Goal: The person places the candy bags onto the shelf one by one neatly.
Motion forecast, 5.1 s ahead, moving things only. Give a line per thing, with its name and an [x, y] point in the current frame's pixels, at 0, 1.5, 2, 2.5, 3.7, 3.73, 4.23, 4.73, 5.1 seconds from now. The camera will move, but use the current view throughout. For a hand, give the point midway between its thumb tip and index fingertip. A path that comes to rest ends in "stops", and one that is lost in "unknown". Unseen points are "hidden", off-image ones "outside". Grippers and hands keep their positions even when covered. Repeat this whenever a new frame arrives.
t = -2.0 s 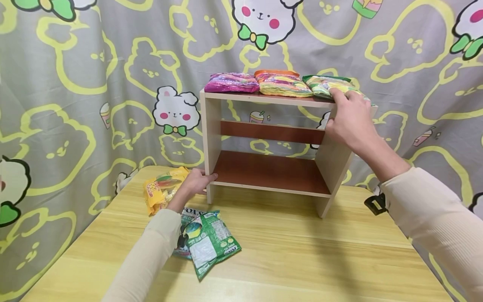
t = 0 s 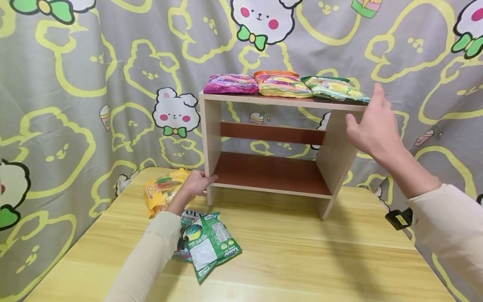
left hand: [215, 178] [216, 178] [216, 178] [215, 178] [215, 177] [215, 177] [213, 182] [211, 185] [195, 192]
right hand: [366, 96] [337, 187] [333, 191] stops

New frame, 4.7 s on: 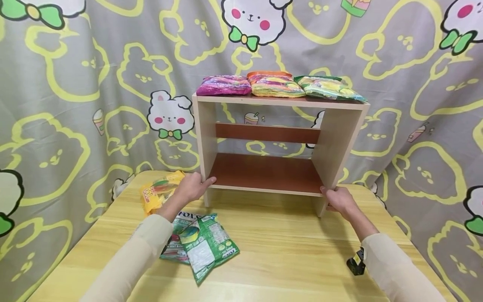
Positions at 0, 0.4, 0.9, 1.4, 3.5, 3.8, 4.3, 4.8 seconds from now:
yellow mango candy bag: [162, 191] [162, 191] [162, 191] [167, 192] [169, 195] [170, 195] stops
left hand: [207, 186] [191, 194] [163, 186] [162, 192] [150, 196] [153, 198] [160, 194] [156, 187]

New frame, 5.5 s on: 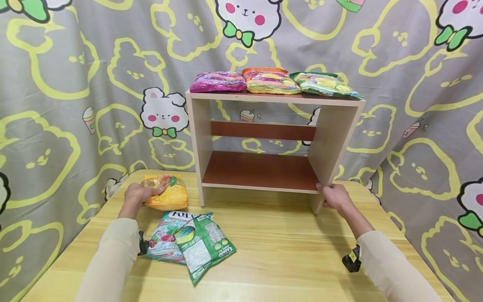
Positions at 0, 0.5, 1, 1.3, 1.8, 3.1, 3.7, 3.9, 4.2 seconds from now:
yellow mango candy bag: [165, 192] [167, 191] [165, 185] [166, 183] [172, 188] [193, 207] [239, 175] [246, 171] [256, 170]
left hand: [151, 190] [152, 190] [154, 182] [156, 175] [167, 178] [196, 187] [232, 164] [238, 160] [248, 162]

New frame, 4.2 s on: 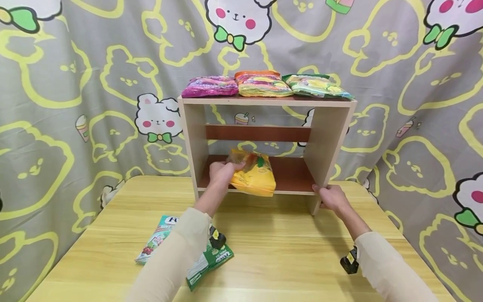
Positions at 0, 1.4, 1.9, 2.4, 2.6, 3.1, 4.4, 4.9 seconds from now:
yellow mango candy bag: [251, 173] [265, 174] [265, 174] [264, 175] [264, 175] [263, 173] hidden [278, 174]
left hand: [242, 165] [257, 175] [251, 176] [249, 177] [245, 175] [280, 181] unknown

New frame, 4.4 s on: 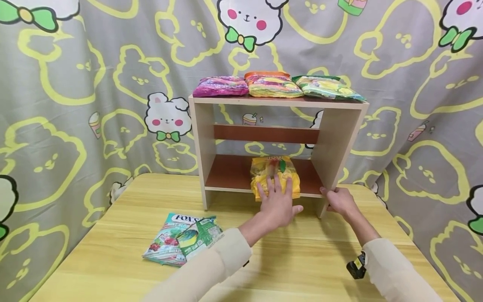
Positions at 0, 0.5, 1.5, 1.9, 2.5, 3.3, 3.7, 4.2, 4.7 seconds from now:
yellow mango candy bag: hidden [286, 175] [291, 170] [291, 169] [291, 169] [294, 168] [297, 167] stops

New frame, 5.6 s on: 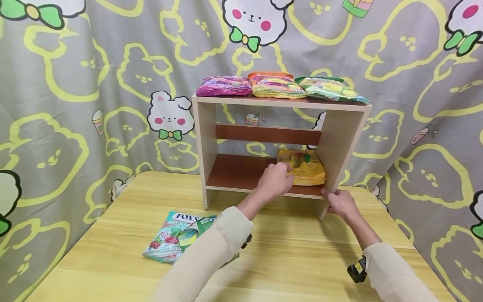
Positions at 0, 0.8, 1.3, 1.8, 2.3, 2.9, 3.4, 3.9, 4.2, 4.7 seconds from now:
dark green candy bag: [197, 233] [197, 233] [197, 233] [211, 249] [211, 249] [220, 239] [233, 227] [261, 215] [275, 208] [269, 223]
left hand: [294, 175] [245, 204] [222, 217] [211, 226] [212, 225] [224, 216] [238, 212] [252, 206] [263, 213] [266, 233]

